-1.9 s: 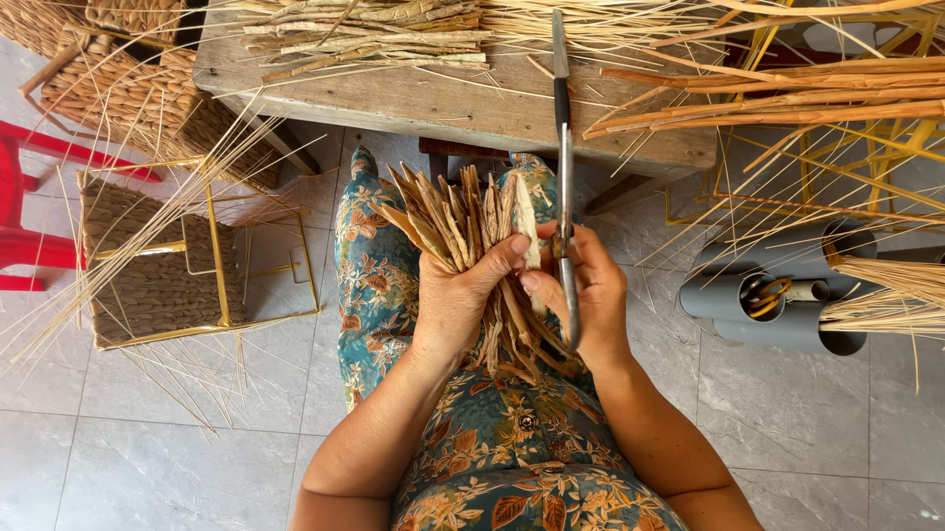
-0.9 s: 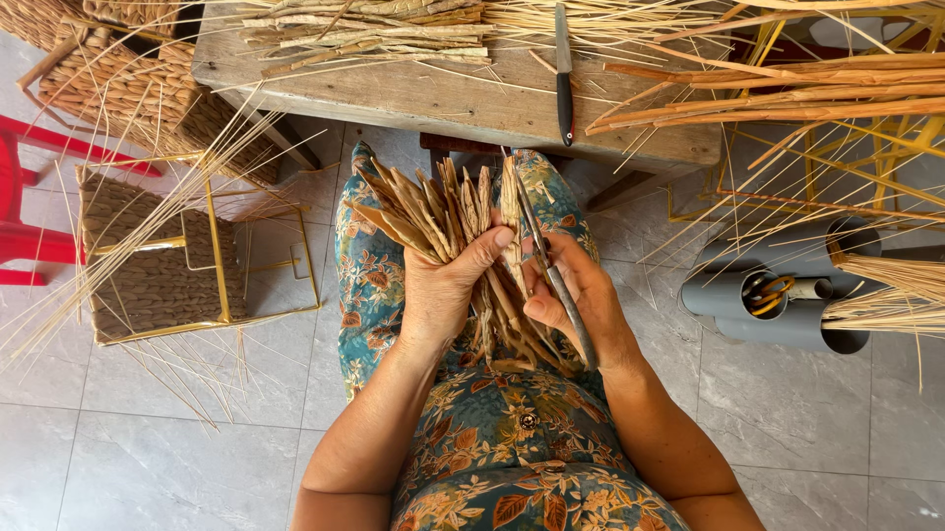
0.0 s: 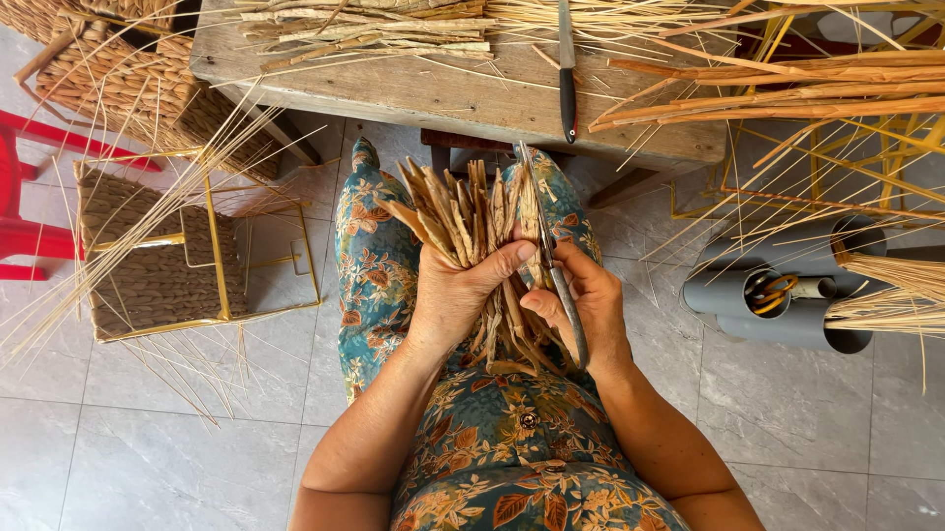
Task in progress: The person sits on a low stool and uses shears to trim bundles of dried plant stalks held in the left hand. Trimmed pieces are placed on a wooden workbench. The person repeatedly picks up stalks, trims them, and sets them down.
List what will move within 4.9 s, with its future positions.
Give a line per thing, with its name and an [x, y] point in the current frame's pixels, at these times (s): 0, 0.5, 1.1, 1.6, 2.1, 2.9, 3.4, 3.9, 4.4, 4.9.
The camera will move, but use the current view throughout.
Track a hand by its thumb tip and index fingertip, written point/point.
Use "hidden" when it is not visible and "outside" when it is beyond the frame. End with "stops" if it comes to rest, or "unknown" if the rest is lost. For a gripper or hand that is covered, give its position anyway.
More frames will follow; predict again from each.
large metal shears: [549, 254] [590, 213] [567, 198] [566, 191] [582, 206] [585, 216] [558, 249] [561, 239] [564, 249] [569, 252]
bundle of dried stalks: [472, 258] [383, 185] [409, 49] [394, 15] [443, 121] [490, 243] [483, 246] [484, 249] [489, 252] [491, 255]
pale dried stalk: hidden hidden hidden hidden [511, 30] [554, 203] [537, 202] [542, 208] [551, 213] [555, 218]
left hand: [523, 251]/[515, 229] [410, 146]/[407, 125] [435, 29]/[426, 14] outside [486, 76]/[487, 63] [528, 217]/[532, 195] [527, 215]/[521, 202] [529, 223]/[523, 204] [538, 229]/[531, 210] [541, 234]/[538, 215]
right hand: [525, 299]/[535, 249] [574, 244]/[561, 213] [548, 212]/[542, 198] [547, 211]/[542, 197] [552, 218]/[555, 197] [534, 258]/[554, 220] [523, 270]/[557, 215] [519, 274]/[564, 215] [520, 284]/[559, 219] [527, 288]/[558, 226]

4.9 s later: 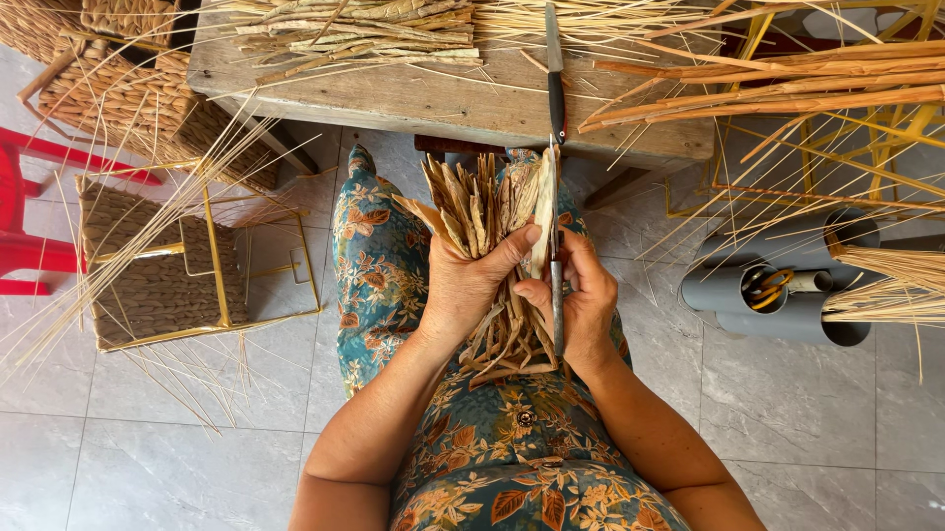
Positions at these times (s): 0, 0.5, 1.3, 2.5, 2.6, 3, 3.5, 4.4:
large metal shears: [557, 251] [562, 244] [567, 221] [550, 252] [550, 248] [578, 204] [546, 202] [613, 157]
bundle of dried stalks: [481, 257] [485, 257] [482, 256] [478, 258] [477, 257] [409, 209] [347, 68] [470, 168]
left hand: [529, 234]/[525, 216] [533, 237]/[530, 220] [517, 234]/[516, 207] [520, 237]/[515, 216] [519, 236]/[513, 214] [419, 168]/[417, 147] [352, 8]/[338, 10] [503, 153]/[492, 125]
right hand: [517, 287]/[546, 226] [522, 275]/[546, 238] [546, 272]/[537, 231] [524, 290]/[531, 246] [523, 284]/[532, 245] [568, 221]/[552, 212] [528, 215]/[525, 207] [572, 178]/[590, 148]

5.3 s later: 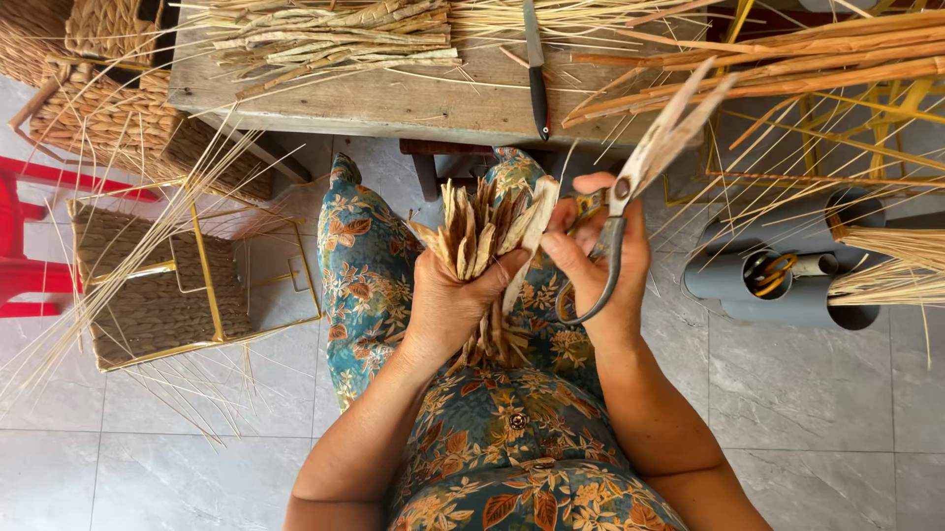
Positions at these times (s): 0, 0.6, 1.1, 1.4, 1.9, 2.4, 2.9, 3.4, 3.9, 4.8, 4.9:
large metal shears: [622, 190] [717, 163] [616, 206] [511, 252] [510, 257] [514, 256] [541, 239] [522, 256] [518, 263] stops
bundle of dried stalks: [475, 268] [468, 279] [444, 271] [435, 269] [445, 271] [448, 273] [447, 272] [448, 271] [438, 272] stops
pale dried stalk: [532, 236] [529, 250] [493, 230] [481, 222] [489, 226] [491, 228] [495, 229] [494, 246] [490, 247] [499, 251] [499, 252]
left hand: [523, 257]/[517, 226] [515, 270]/[508, 238] [484, 251]/[479, 234] [475, 241]/[471, 229] [485, 246]/[480, 229] [488, 251]/[483, 235] [487, 250]/[480, 231] [498, 251]/[484, 232] [481, 250]/[472, 227] [491, 255]/[481, 232] [491, 255]/[481, 232]
right hand: [545, 237]/[585, 184] [619, 192]/[666, 156] [565, 247]/[589, 206] [478, 297]/[511, 227] [474, 295]/[506, 233] [483, 294]/[505, 243] [498, 277]/[518, 228] [492, 281]/[514, 235] [492, 303]/[498, 247] stops

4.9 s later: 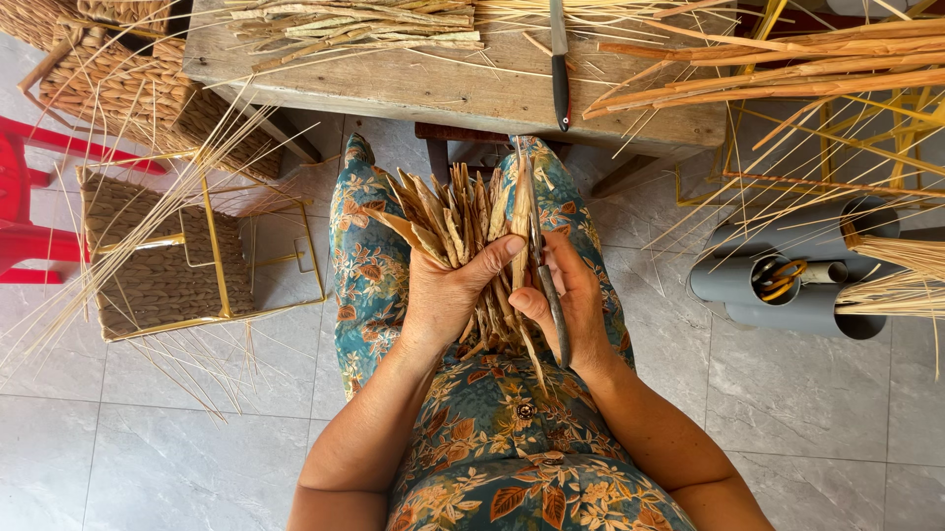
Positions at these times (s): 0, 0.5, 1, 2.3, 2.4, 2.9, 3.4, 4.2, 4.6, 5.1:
large metal shears: [540, 257] [542, 257] [541, 253] [553, 198] [552, 194] [546, 193] [540, 198] [651, 173] [642, 179] [629, 180]
bundle of dried stalks: [461, 263] [460, 262] [461, 263] [386, 72] [390, 67] [386, 53] [374, 14] [490, 236] [481, 254] [486, 269]
pale dried stalk: hidden hidden hidden hidden hidden hidden hidden [557, 189] [557, 222] [548, 238]
left hand: [512, 242]/[503, 218] [512, 242]/[505, 219] [515, 245]/[506, 224] [408, 24]/[395, 16] [408, 17]/[397, 9] [400, 15]/[397, 1] outside [539, 217]/[531, 178] [523, 242]/[527, 216] [530, 269]/[532, 227]
right hand: [515, 296]/[521, 236] [516, 298]/[523, 231] [516, 296]/[528, 231] [533, 211]/[531, 197] [530, 210]/[530, 197] [524, 209]/[525, 195] [519, 214]/[518, 200] [562, 203]/[618, 153] [562, 226]/[597, 173] [563, 233]/[582, 180]

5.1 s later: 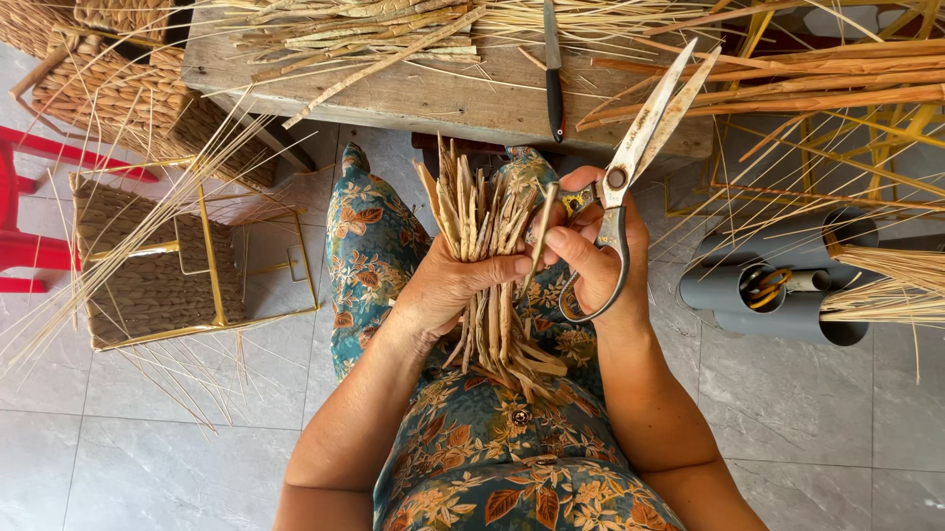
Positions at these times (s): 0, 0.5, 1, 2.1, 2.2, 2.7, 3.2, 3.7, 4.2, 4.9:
large metal shears: [616, 180] [623, 182] [528, 251] [533, 249] [533, 249] [558, 236] [561, 234] [534, 256] stops
bundle of dried stalks: [481, 265] [474, 269] [454, 257] [462, 263] [462, 263] [461, 264] [457, 265] [459, 259] [460, 265] [464, 266]
pale dried stalk: [540, 236] [542, 229] [509, 205] [515, 211] [514, 211] [517, 216] [507, 217] [503, 233] [515, 225] [516, 226]
left hand: [523, 265]/[525, 226] [518, 258]/[515, 232] [494, 234]/[494, 224] [508, 244]/[505, 229] [508, 243]/[504, 228] [507, 245]/[506, 232] [506, 242]/[497, 218] [500, 237]/[485, 218] [505, 244]/[501, 226] [510, 250]/[507, 231]
right hand: [554, 230]/[572, 181] [553, 217]/[586, 176] [501, 286]/[510, 225] [502, 280]/[512, 244] [503, 281]/[513, 246] [518, 263]/[533, 230] [511, 267]/[533, 233] [500, 274]/[520, 236] [505, 287]/[513, 234] [505, 287]/[518, 239]

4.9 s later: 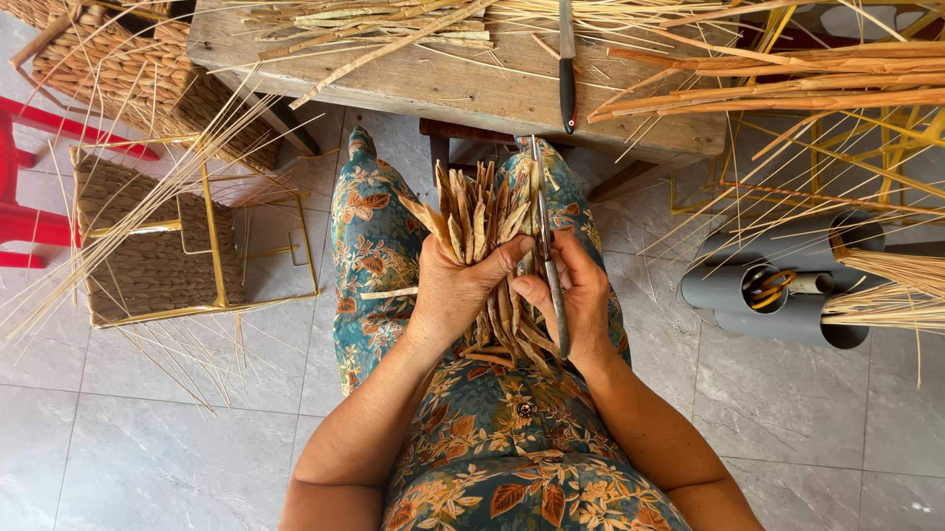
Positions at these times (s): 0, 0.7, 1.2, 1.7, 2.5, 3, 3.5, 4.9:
large metal shears: [546, 248] [547, 248] [557, 233] [574, 205] [565, 196] [604, 176] [674, 196] [545, 248]
bundle of dried stalks: [475, 260] [474, 260] [472, 259] [391, 143] [414, 75] [458, 167] [484, 245] [470, 251]
long flat dried stalk: [393, 47] [393, 47] [393, 47] [393, 47] [408, 60] [555, 78] [611, 227] [527, 216]
left hand: [524, 246]/[521, 226] [524, 246]/[520, 228] [519, 252]/[521, 226] [407, 94]/[403, 84] [418, 60]/[407, 47] [499, 148]/[492, 115] [522, 252]/[515, 212] [518, 234]/[514, 221]
right hand: [516, 283]/[530, 235] [514, 277]/[531, 243] [521, 274]/[531, 231] [546, 222]/[547, 206] [537, 212]/[539, 198] [557, 197]/[576, 169] [603, 208]/[650, 168] [503, 277]/[537, 218]

